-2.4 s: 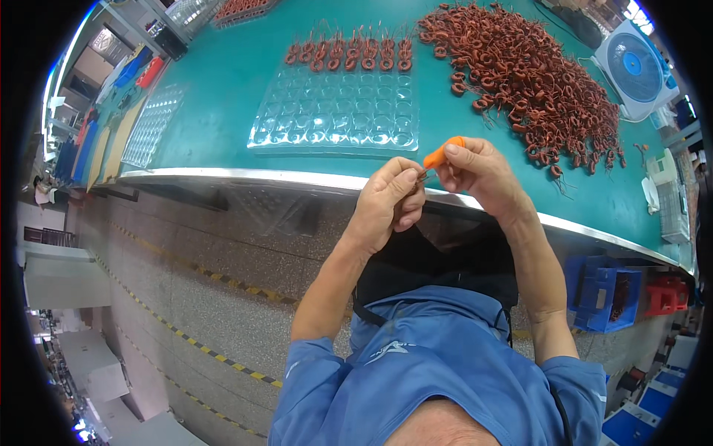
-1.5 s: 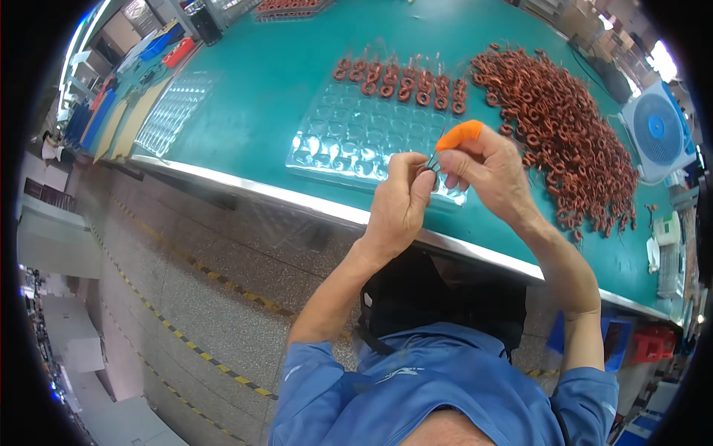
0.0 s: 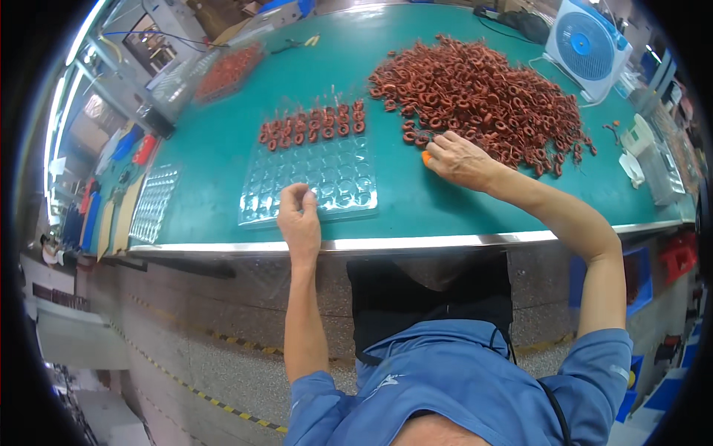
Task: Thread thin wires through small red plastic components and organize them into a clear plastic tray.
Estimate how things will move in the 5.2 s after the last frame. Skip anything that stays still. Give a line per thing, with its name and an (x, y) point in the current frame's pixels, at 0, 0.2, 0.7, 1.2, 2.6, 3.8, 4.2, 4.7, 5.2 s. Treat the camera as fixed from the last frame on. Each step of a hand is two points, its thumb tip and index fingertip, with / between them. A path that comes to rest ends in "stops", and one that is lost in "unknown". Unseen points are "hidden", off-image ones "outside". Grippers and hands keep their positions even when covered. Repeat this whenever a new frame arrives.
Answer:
red wire-wound ring coil: hidden (428, 151) (422, 191) (405, 196) (405, 210) (407, 220) (404, 223) (403, 234) (400, 232)
left hand: (309, 192)/(306, 187) (317, 190)/(314, 184) (431, 192)/(435, 193) (397, 185)/(412, 190) (393, 203)/(414, 209) (412, 243)/(404, 222) (406, 222)/(410, 212) (409, 224)/(409, 228) (407, 225)/(407, 230)
right hand: (437, 163)/(434, 157) (432, 147)/(430, 144) (427, 166)/(422, 157) (428, 169)/(425, 173) (419, 188)/(412, 195) (414, 205)/(415, 219) (420, 204)/(418, 212) (433, 194)/(412, 206) (422, 194)/(413, 199)

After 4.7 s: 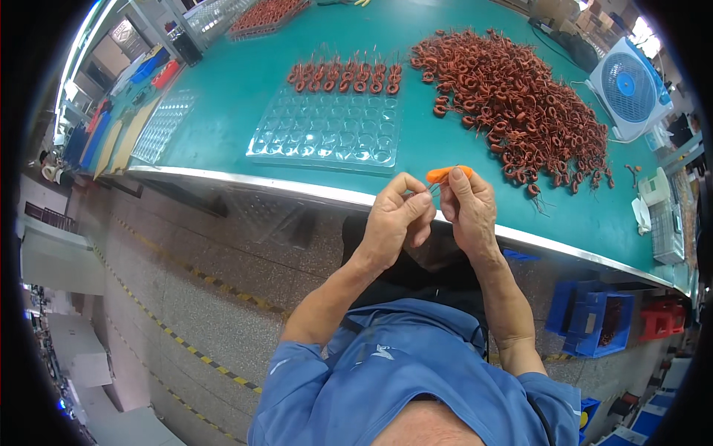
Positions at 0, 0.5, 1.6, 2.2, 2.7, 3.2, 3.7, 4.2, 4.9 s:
red wire-wound ring coil: (419, 198) (415, 197) (321, 95) (298, 88) (284, 84) stops
red wire-wound ring coil: hidden hidden (437, 120) (437, 120) (437, 120) (436, 126) (425, 120) (405, 150) (410, 145)
left hand: (426, 191)/(425, 196) (423, 192)/(422, 198) (344, 141)/(333, 128) (322, 149)/(320, 140) (327, 141)/(329, 138) (130, 116)/(137, 103) (352, 142)/(356, 133) (345, 152)/(347, 140) (92, 266)/(90, 265)
right hand: (457, 169)/(433, 176) (445, 166)/(434, 170) (343, 81)/(341, 77) (280, 86)/(279, 78) (461, 127)/(462, 121) (457, 123)/(456, 119) (449, 119)/(449, 118) (429, 146)/(429, 145) (430, 142)/(432, 137)

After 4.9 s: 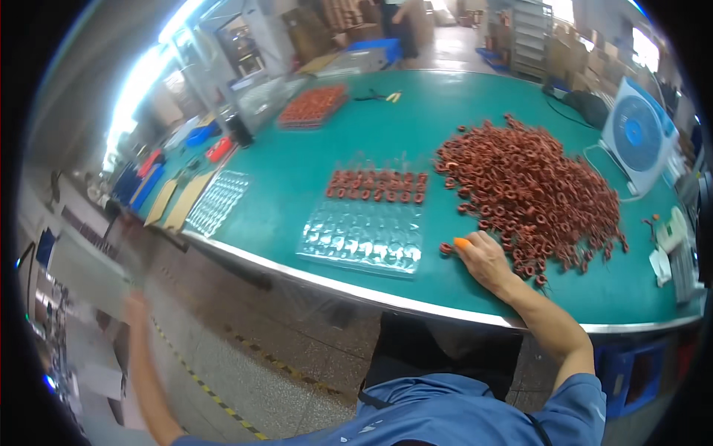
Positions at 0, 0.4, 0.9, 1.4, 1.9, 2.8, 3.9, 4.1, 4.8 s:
red wire-wound ring coil: (446, 249) (458, 249) (443, 271) (448, 308) (457, 307) (433, 287) (463, 309) (461, 312) (476, 307)
left hand: (143, 296)/(141, 295) (76, 265)/(75, 261) (396, 318)/(403, 305) (448, 311)/(451, 307) (454, 310)/(461, 307) (442, 297)/(446, 278) (453, 309)/(461, 316) (463, 321)/(465, 319) (471, 320)/(472, 313)
right hand: (460, 250)/(462, 246) (473, 252)/(475, 248) (455, 277)/(455, 274) (458, 309)/(458, 302) (465, 311)/(469, 304) (468, 295)/(463, 290) (481, 300)/(478, 301) (484, 292)/(482, 303) (489, 304)/(480, 305)

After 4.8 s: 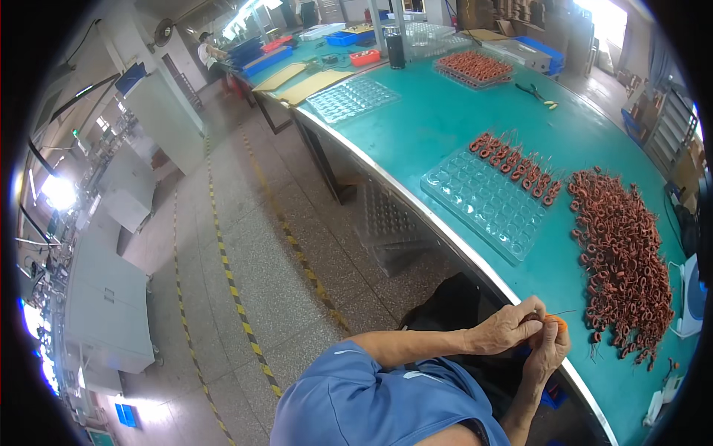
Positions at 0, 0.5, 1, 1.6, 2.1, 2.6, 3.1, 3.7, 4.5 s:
red wire-wound ring coil: (533, 319) (527, 323) (534, 324) (542, 325) (540, 317) (537, 308) (529, 308) (527, 305) (468, 143)
left hand: (539, 323)/(541, 318) (534, 327)/(535, 329) (536, 329)/(537, 320) (538, 341)/(538, 323) (522, 321)/(528, 316) (528, 317)/(533, 299) (523, 313)/(527, 305) (526, 307)/(528, 309) (492, 220)/(493, 215)
right hand: (552, 321)/(543, 317) (560, 328)/(542, 319) (550, 322)/(538, 325) (555, 325)/(545, 332) (545, 313)/(534, 317) (547, 308)/(535, 311) (536, 311)/(541, 290) (538, 308)/(540, 300) (477, 134)/(473, 136)

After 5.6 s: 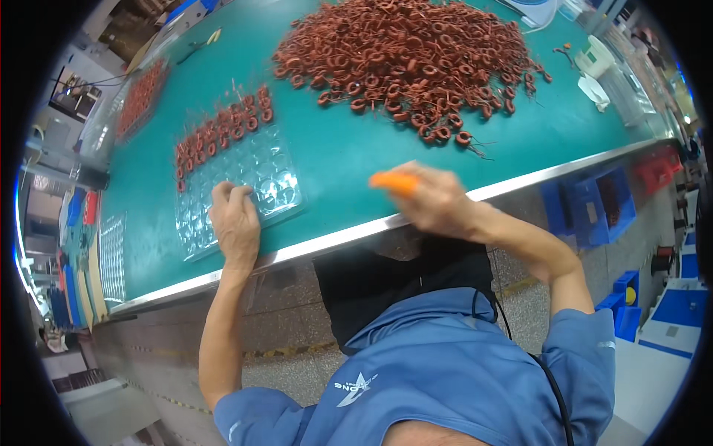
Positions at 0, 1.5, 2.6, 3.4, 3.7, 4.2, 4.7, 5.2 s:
red wire-wound ring coil: hidden (410, 243) (371, 235) (394, 260) (396, 266) (395, 289) (383, 280) (381, 271)
left hand: (245, 197)/(247, 190) (374, 236)/(389, 230) (340, 218)/(347, 216) (373, 250)/(382, 244) (373, 254)/(385, 251) (390, 279)/(406, 259) (377, 264)/(393, 256) (386, 247)/(375, 242)
right hand: (395, 196)/(384, 181) (402, 237)/(398, 217) (386, 226)/(375, 217) (400, 238)/(399, 237) (395, 245)/(402, 238) (415, 247)/(411, 254) (412, 260)/(407, 248) (430, 208)/(409, 220)

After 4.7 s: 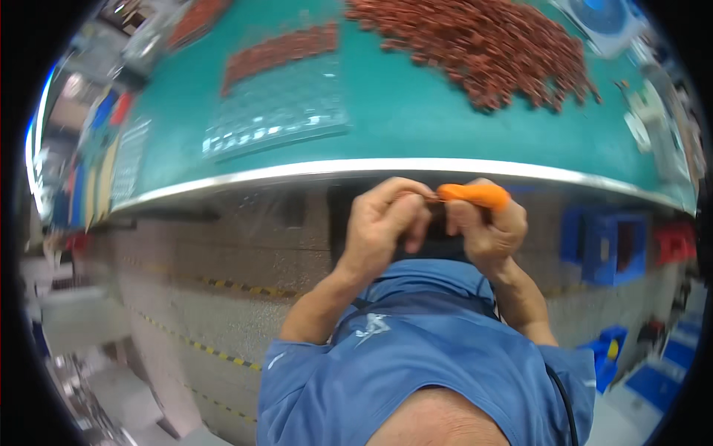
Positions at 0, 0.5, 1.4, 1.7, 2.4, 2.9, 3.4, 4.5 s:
red wire-wound ring coil: (423, 201) (423, 193) (421, 181) (398, 179) (374, 175) (331, 167) hidden (226, 92)
left hand: (414, 195)/(430, 195) (429, 180)/(420, 171) (427, 187)/(424, 176) (391, 181)/(406, 167) (386, 174)/(390, 166) (350, 167)/(355, 156) (295, 119)/(276, 105) (281, 124)/(277, 119)
right hand: (450, 200)/(448, 187) (477, 162)/(452, 171) (449, 161)/(443, 174) (425, 155)/(419, 157) (402, 165)/(404, 144) (362, 157)/(365, 138) (251, 49)/(253, 48) (398, 68)/(375, 45)

